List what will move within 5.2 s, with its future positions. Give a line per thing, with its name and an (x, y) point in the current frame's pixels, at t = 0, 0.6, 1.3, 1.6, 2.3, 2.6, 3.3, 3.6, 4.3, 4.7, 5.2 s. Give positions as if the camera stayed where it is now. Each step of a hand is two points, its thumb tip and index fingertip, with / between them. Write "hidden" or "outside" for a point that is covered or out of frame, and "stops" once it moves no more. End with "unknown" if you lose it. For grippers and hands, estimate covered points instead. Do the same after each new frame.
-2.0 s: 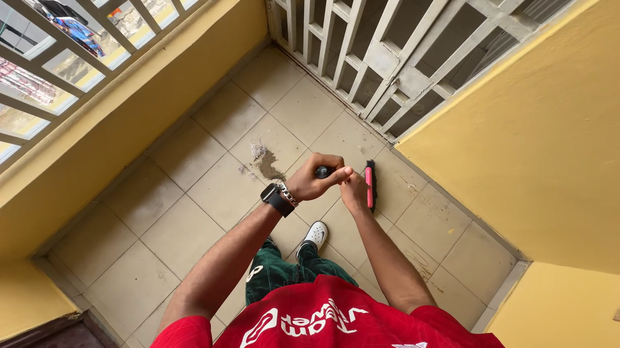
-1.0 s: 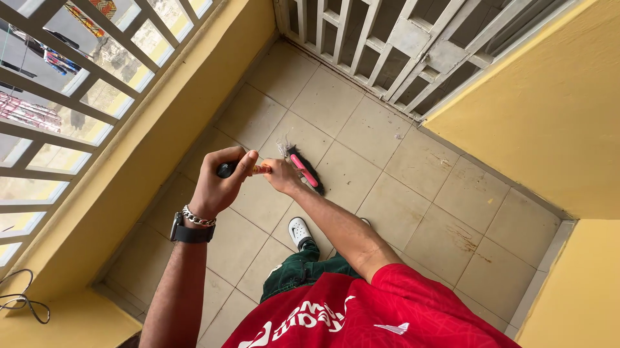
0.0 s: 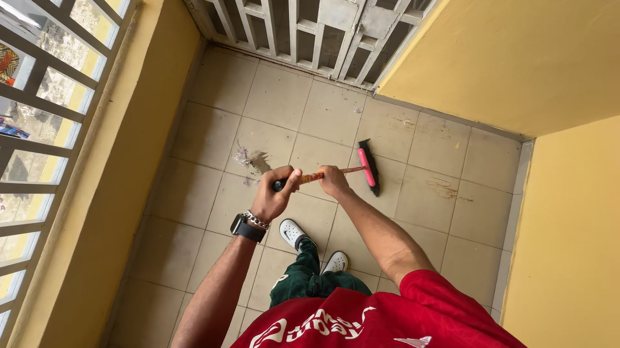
pink broom with patterned handle: (346, 171) (314, 161) (499, 125) (475, 113) (355, 142) (335, 158) (289, 160) (260, 192) (300, 161) (258, 186) (282, 145)
left hand: (299, 170)/(293, 187) (283, 199)/(280, 211) (495, 107)/(475, 121) (462, 92)/(448, 109) (347, 188)/(349, 204) (358, 204)/(353, 219) (261, 208)/(266, 223) (228, 248)/(237, 267) (274, 195)/(265, 217) (212, 220)/(219, 238) (258, 175)/(250, 196)
right hand: (320, 174)/(320, 177) (284, 175)/(280, 176) (449, 129)/(450, 130) (425, 126)/(425, 126) (324, 173)/(322, 173) (310, 187)/(312, 188) (275, 184)/(276, 186) (249, 219)/(250, 220) (282, 184)/(286, 183) (242, 204)/(248, 205) (269, 164)/(271, 162)

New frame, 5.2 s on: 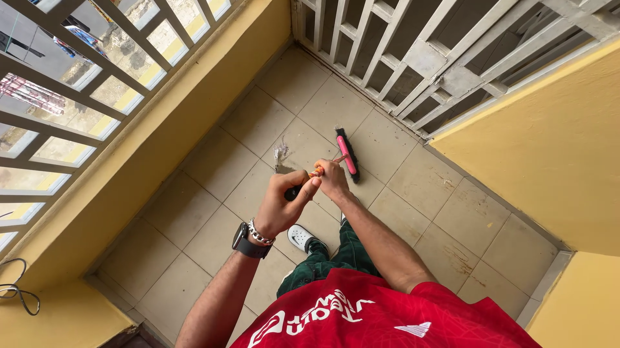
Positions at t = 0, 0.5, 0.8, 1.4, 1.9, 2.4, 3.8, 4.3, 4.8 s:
pink broom with patterned handle: (338, 160) (386, 123) (358, 101) (313, 85) (349, 60) (319, 49) (243, 148) (246, 180) (340, 183)
left hand: (317, 181)/(301, 196) (369, 125)/(353, 142) (327, 90)/(324, 111) (304, 75)/(303, 99) (317, 63)/(318, 84) (277, 57)/(285, 73) (212, 212)/(232, 225) (228, 242)/(235, 249) (295, 148)/(299, 169)
right hand: (314, 171)/(316, 170) (361, 140)/(363, 139) (333, 124)/(330, 124) (292, 126)/(289, 128) (331, 90)/(329, 91) (307, 84)/(306, 86) (248, 188)/(248, 190) (244, 206)/(243, 210) (300, 166)/(301, 164)

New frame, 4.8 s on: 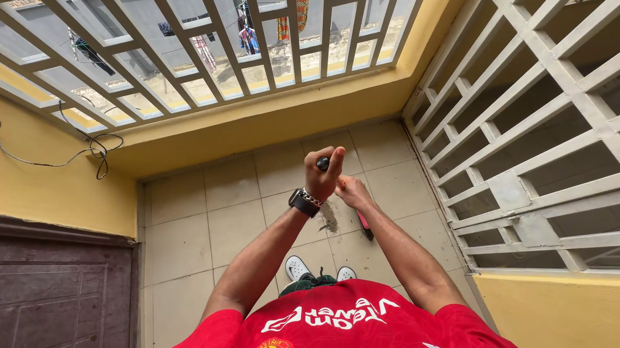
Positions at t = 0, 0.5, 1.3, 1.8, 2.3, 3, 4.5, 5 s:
pink broom with patterned handle: (360, 215) (417, 230) (419, 230) (367, 243) (236, 239) (219, 233) (332, 211) (274, 187)
left hand: (345, 152)/(337, 171) (454, 168)/(430, 181) (439, 179)/(413, 195) (366, 191)/(347, 208) (224, 208)/(218, 226) (196, 221)/(194, 237) (291, 199)/(281, 212) (230, 190)/(231, 207)
right hand: (338, 190)/(341, 189) (399, 175)/(404, 172) (389, 194)/(390, 196) (342, 212)/(344, 204) (238, 225)/(240, 221) (237, 229)/(237, 226) (312, 212)/(316, 209) (257, 203)/(256, 203)

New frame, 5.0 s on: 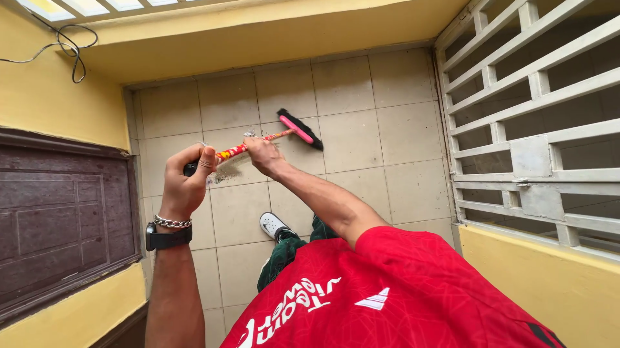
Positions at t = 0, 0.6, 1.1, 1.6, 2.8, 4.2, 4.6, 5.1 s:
pink broom with patterned handle: (271, 137) (319, 129) (373, 164) (232, 135) (268, 103) (336, 65) (272, 53) (189, 90)
left hand: (214, 150)/(216, 168) (295, 144)/(279, 157) (335, 125)/(320, 140) (145, 114)/(150, 136) (176, 69)/(179, 92) (281, 37)/(277, 60) (197, 41)/(206, 65) (82, 76)/(104, 107)
right hand: (252, 148)/(251, 147) (301, 140)/(300, 135) (350, 159)/(353, 157) (224, 137)/(222, 136) (256, 112)/(256, 112) (321, 83)/(321, 81) (264, 84)/(262, 82) (186, 123)/(185, 122)

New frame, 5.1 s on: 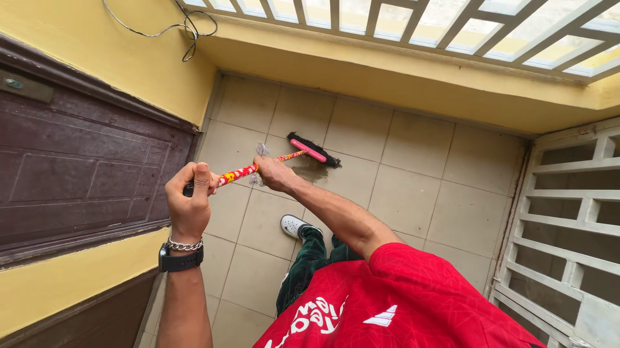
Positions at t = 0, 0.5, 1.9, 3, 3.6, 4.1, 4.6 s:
pink broom with patterned handle: (280, 159) (369, 171) (432, 142) (270, 195) (280, 215) (242, 229) (178, 239)
left hand: (202, 163)/(207, 187) (321, 167)/(306, 181) (384, 135)/(377, 154) (213, 241)/(213, 260) (249, 223)/(250, 231) (174, 239)/(177, 252) (124, 276)/(134, 284)
right hand: (261, 170)/(260, 168) (348, 171)/(349, 167) (397, 149)/(396, 148) (258, 206)/(261, 206) (293, 207)/(295, 200) (233, 218)/(235, 216) (190, 238)/(189, 240)

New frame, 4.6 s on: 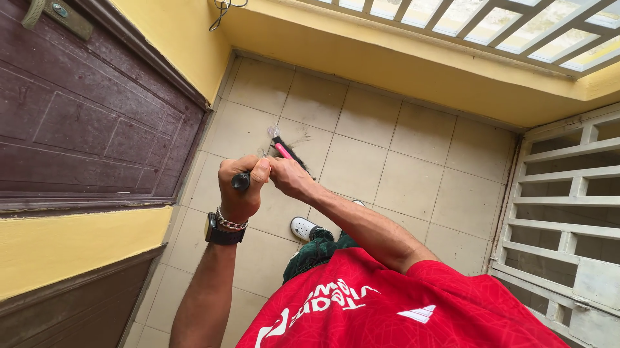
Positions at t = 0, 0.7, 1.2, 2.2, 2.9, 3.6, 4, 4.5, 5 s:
pink broom with patterned handle: (279, 155) (328, 144) (271, 170) (463, 80) (490, 73) (475, 79) (472, 88) (472, 99) (399, 106)
left hand: (264, 161)/(261, 177) (299, 146)/(295, 162) (259, 158)/(256, 180) (472, 41)/(450, 67) (489, 47)/(462, 62) (460, 52)/(435, 69) (527, 52)/(495, 58) (465, 86)/(451, 100) (379, 74)/(369, 94)
right hand: (268, 170)/(266, 172) (309, 153)/(308, 153) (270, 172)/(270, 169) (419, 115)/(421, 105) (468, 106)/(465, 105) (463, 104)/(458, 103) (435, 110)/(434, 111) (432, 120)/(432, 118) (353, 130)/(353, 129)

